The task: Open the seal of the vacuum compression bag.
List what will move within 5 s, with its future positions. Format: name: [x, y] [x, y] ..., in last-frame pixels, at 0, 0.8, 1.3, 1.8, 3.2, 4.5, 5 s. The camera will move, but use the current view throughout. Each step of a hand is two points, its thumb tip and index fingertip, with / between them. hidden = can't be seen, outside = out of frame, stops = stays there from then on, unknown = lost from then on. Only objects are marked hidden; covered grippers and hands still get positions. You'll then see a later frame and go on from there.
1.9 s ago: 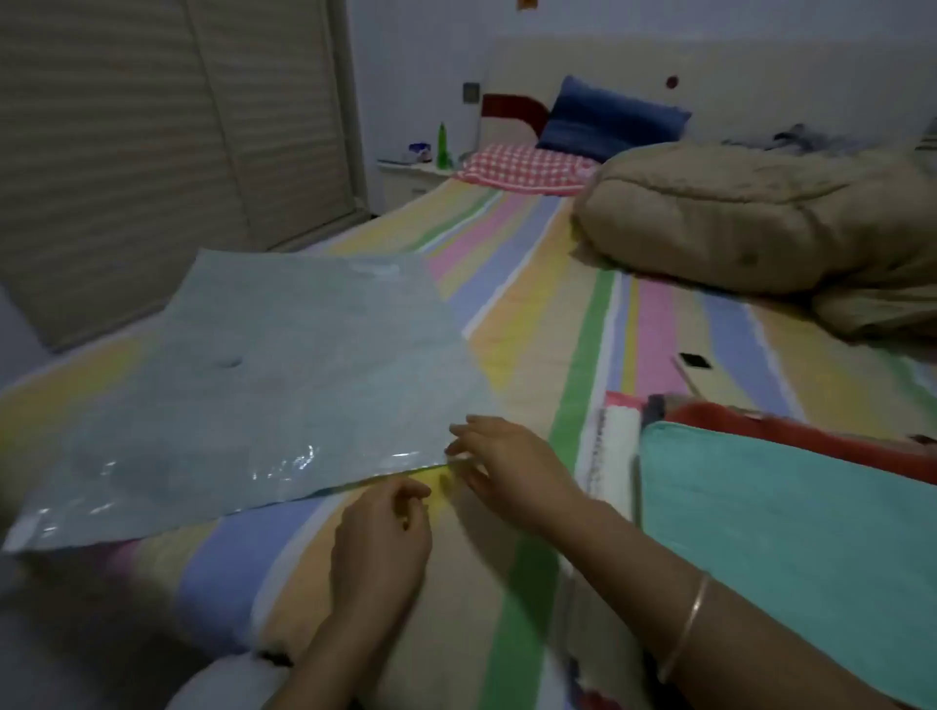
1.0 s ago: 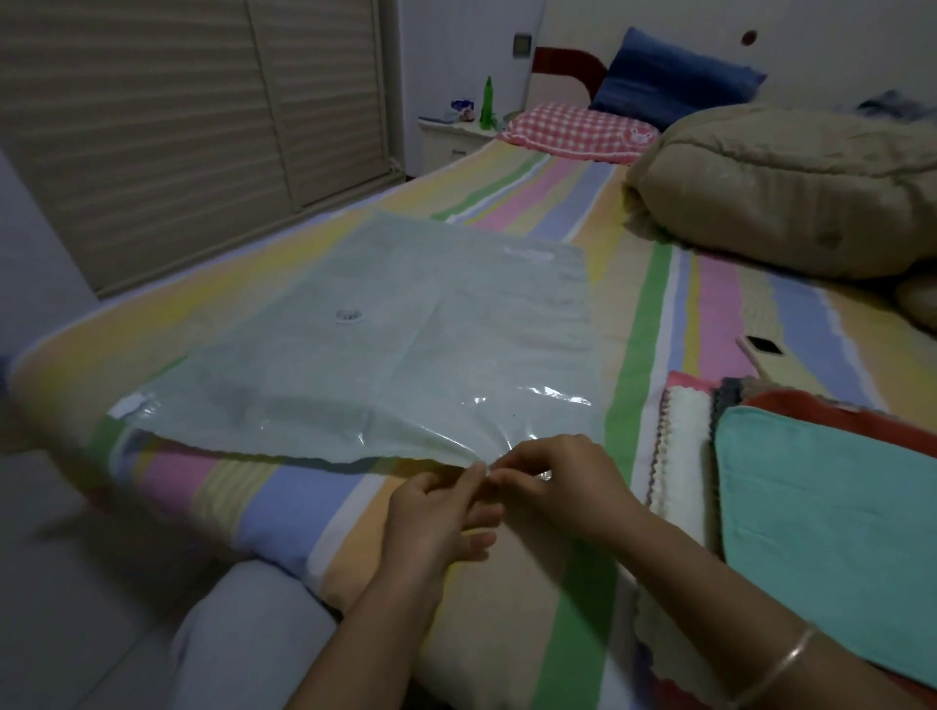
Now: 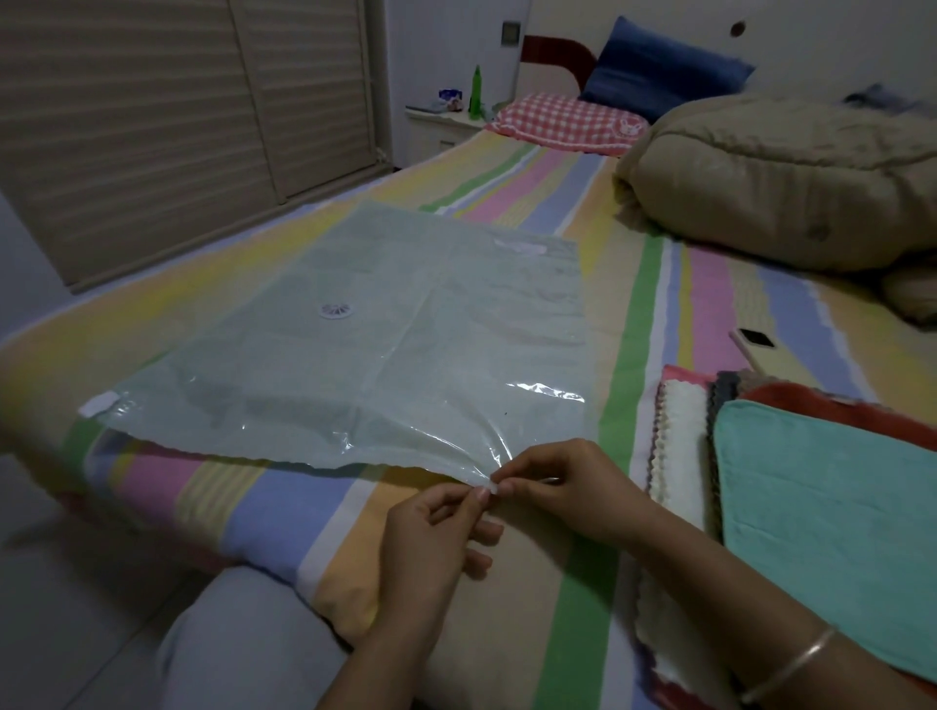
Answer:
clear vacuum compression bag: [398, 337] [397, 332] [395, 330] [400, 304] [396, 324] [366, 276] [408, 302]
left hand: [481, 487]/[490, 494] [485, 479]/[489, 495] [486, 454]/[494, 491] [500, 484]/[499, 518] [428, 416]/[414, 437] [345, 361]/[342, 392] [338, 410]/[327, 428]
right hand: [495, 484]/[491, 480] [514, 470]/[519, 469] [514, 457]/[520, 462] [579, 351]/[582, 355] [479, 395]/[466, 385] [386, 330]/[384, 318] [382, 127]/[395, 133]

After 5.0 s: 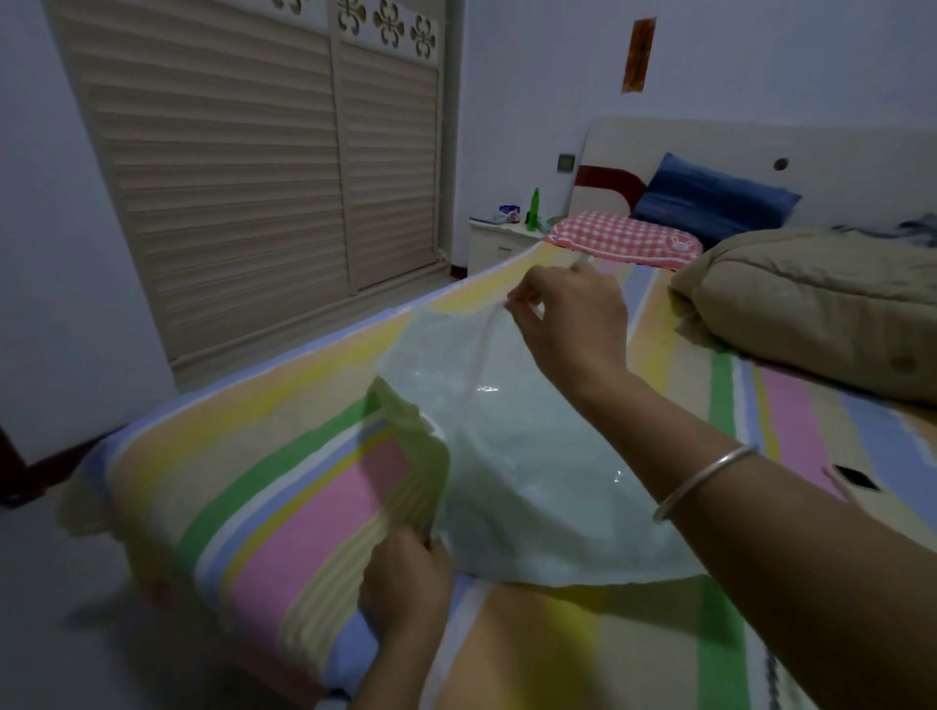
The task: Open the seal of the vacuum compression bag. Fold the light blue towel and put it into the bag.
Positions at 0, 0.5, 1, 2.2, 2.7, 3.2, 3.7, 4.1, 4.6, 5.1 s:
clear vacuum compression bag: [512, 432] [509, 443] [534, 443] stops
light blue towel: outside outside outside outside outside outside outside outside outside [922, 697]
left hand: [432, 531]/[418, 547] [579, 575]/[567, 620] outside outside outside [883, 650]/[910, 599] outside outside [927, 588]/outside [902, 605]/[869, 652]
right hand: [512, 289]/[519, 291] [576, 562]/[563, 505] outside outside outside outside outside outside outside outside/[904, 608]

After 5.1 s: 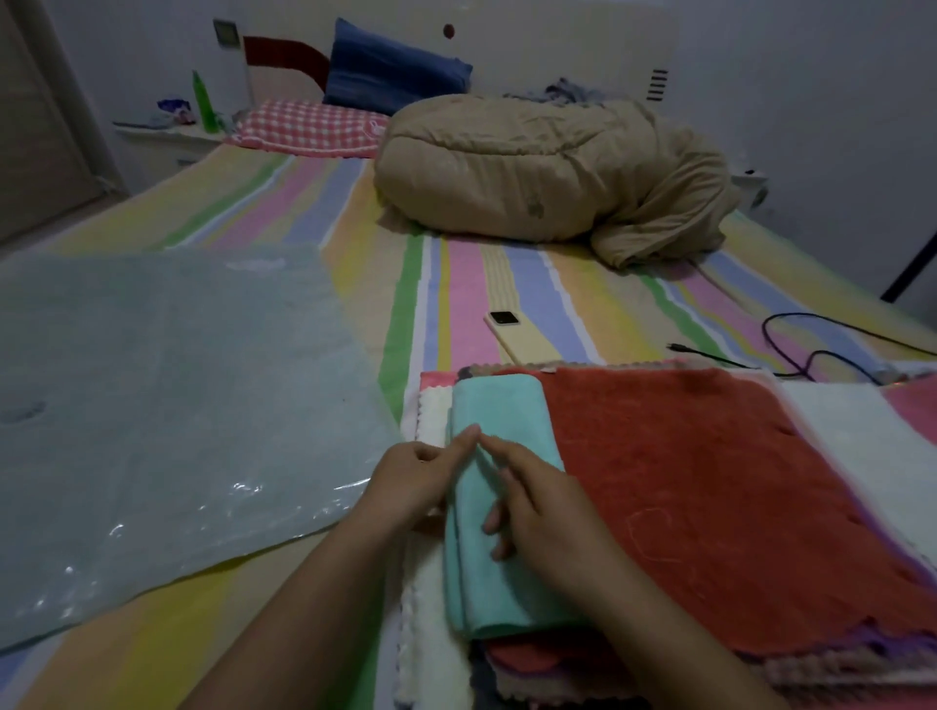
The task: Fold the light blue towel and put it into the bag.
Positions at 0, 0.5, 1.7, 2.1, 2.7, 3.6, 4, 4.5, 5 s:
clear vacuum compression bag: [154, 410] [154, 410] [87, 410] [74, 409] [131, 589] [181, 374] [241, 405] [242, 470] [213, 418]
light blue towel: [490, 490] [490, 515] [66, 580] outside [105, 459] [17, 356] [23, 366] [12, 407] [37, 385]
left hand: [478, 424]/[467, 471] [462, 425]/[445, 413] [38, 550]/[59, 553] outside outside outside outside outside outside
right hand: [501, 470]/[473, 427] [483, 470]/[544, 397] [167, 546]/[191, 517] [119, 700]/[161, 653] [168, 431]/[157, 439] [39, 347]/[60, 345] [126, 402]/[135, 337] [85, 447]/[90, 402] [88, 434]/[68, 390]

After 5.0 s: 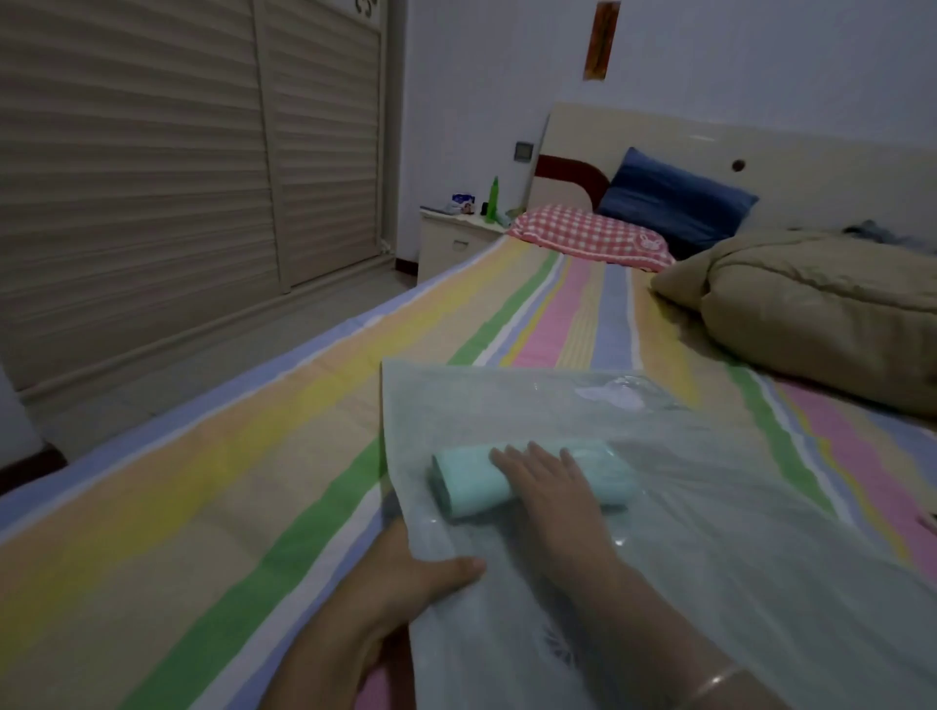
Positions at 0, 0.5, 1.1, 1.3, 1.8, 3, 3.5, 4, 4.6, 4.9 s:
clear vacuum compression bag: [651, 564] [595, 505] [606, 519] [605, 504] [584, 485] [561, 491] [616, 539] [667, 614] [703, 647] [703, 647]
light blue towel: [527, 476] [494, 404] [500, 409] [495, 398] [452, 376] [461, 366] [470, 362] stops
left hand: [491, 570]/[467, 506] [493, 554]/[460, 474] [437, 416]/[445, 421] [439, 430]/[449, 423] [447, 436]/[444, 413] [442, 427]/[440, 409] [408, 446]/[365, 424] outside outside unknown
right hand: [508, 525]/[497, 470] [470, 415]/[456, 395] [509, 447]/[502, 409] [506, 430]/[499, 398] [440, 402]/[445, 369] [475, 395]/[488, 365] [583, 603]/[573, 558] outside outside unknown

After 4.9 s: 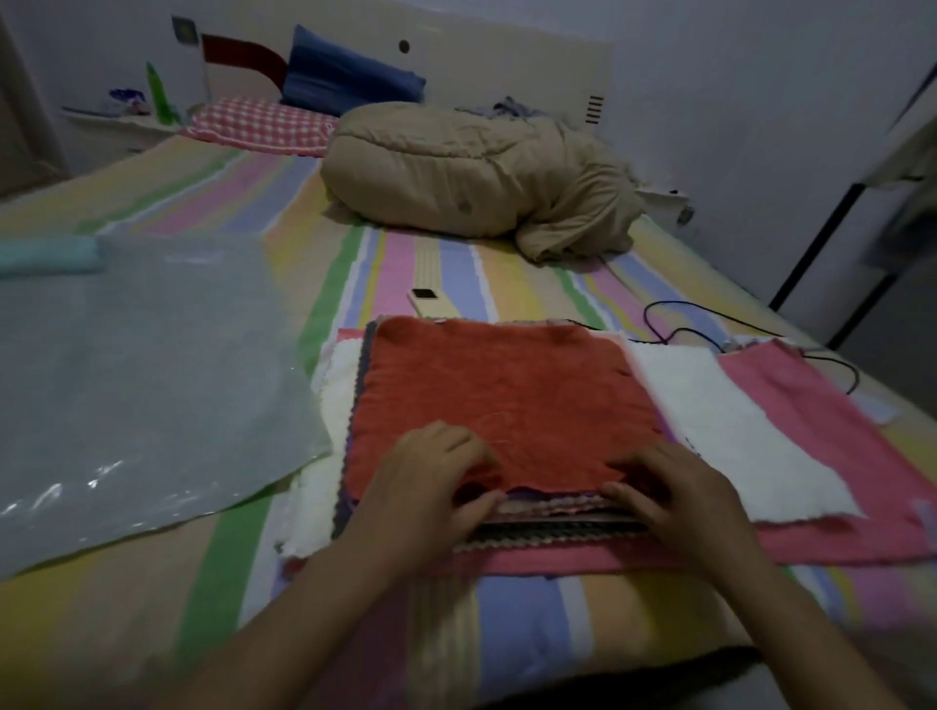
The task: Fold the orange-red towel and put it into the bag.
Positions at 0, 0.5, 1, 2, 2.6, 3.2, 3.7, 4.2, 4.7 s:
orange-red towel: [505, 403] [504, 401] [494, 405] [471, 430] [468, 426] [445, 438] [433, 423] [435, 400] [437, 383]
left hand: [498, 496]/[492, 474] [481, 459]/[482, 473] [478, 446]/[482, 476] [436, 434]/[415, 390] [425, 454]/[436, 423] [365, 485]/[374, 432] [354, 490]/[353, 432] [490, 479]/[489, 454] [418, 454]/[429, 405]
right hand: [607, 486]/[611, 473] [643, 501]/[639, 478] [642, 412]/[634, 407] [483, 324]/[484, 327] [511, 367]/[503, 364] [393, 317]/[403, 318] [449, 403]/[446, 370] [546, 476]/[517, 446] [531, 391]/[523, 395]

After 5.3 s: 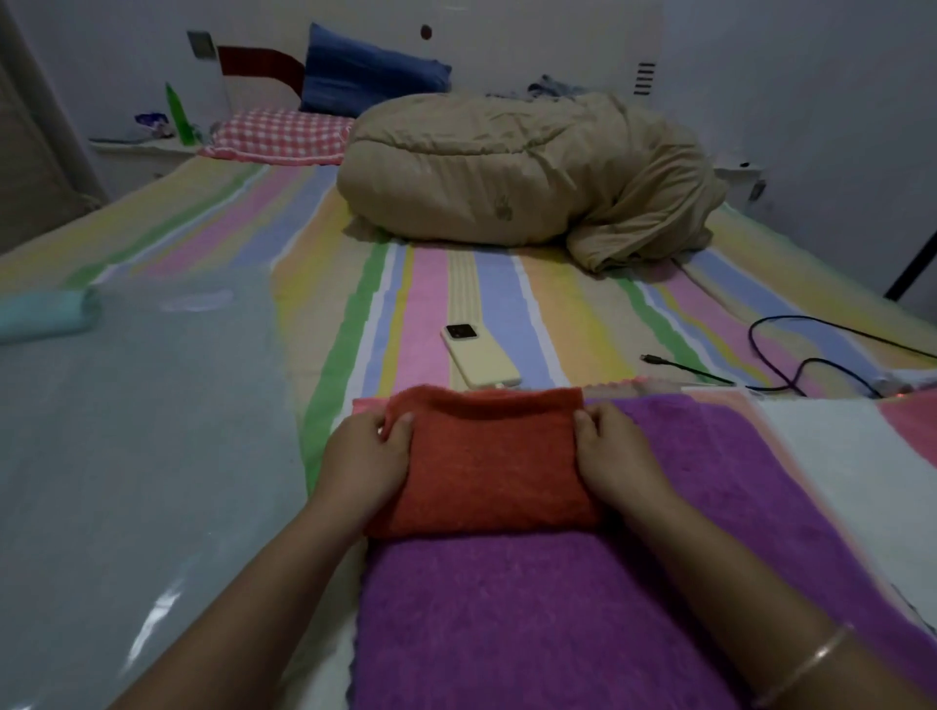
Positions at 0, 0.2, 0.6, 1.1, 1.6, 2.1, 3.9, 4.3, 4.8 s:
clear vacuum compression bag: [124, 468] [124, 468] [124, 468] [124, 468] [124, 468] [124, 468] outside [145, 477] outside
orange-red towel: [486, 464] [486, 467] [523, 455] [426, 434] [429, 460] [351, 494] [191, 424] [154, 400] [107, 315]
left hand: [409, 410]/[407, 427] [412, 414]/[405, 432] [517, 449]/[506, 380] [376, 425]/[396, 399] [408, 437]/[385, 407] outside/[177, 633] outside [60, 355]/[39, 339] [28, 336]/[44, 332]
right hand: [578, 406]/[572, 423] [571, 410]/[578, 430] [541, 437]/[567, 464] [423, 469]/[428, 400] [438, 443]/[484, 420] [348, 495]/[336, 480] [121, 425]/[158, 428] [100, 412]/[156, 394] [97, 315]/[92, 310]

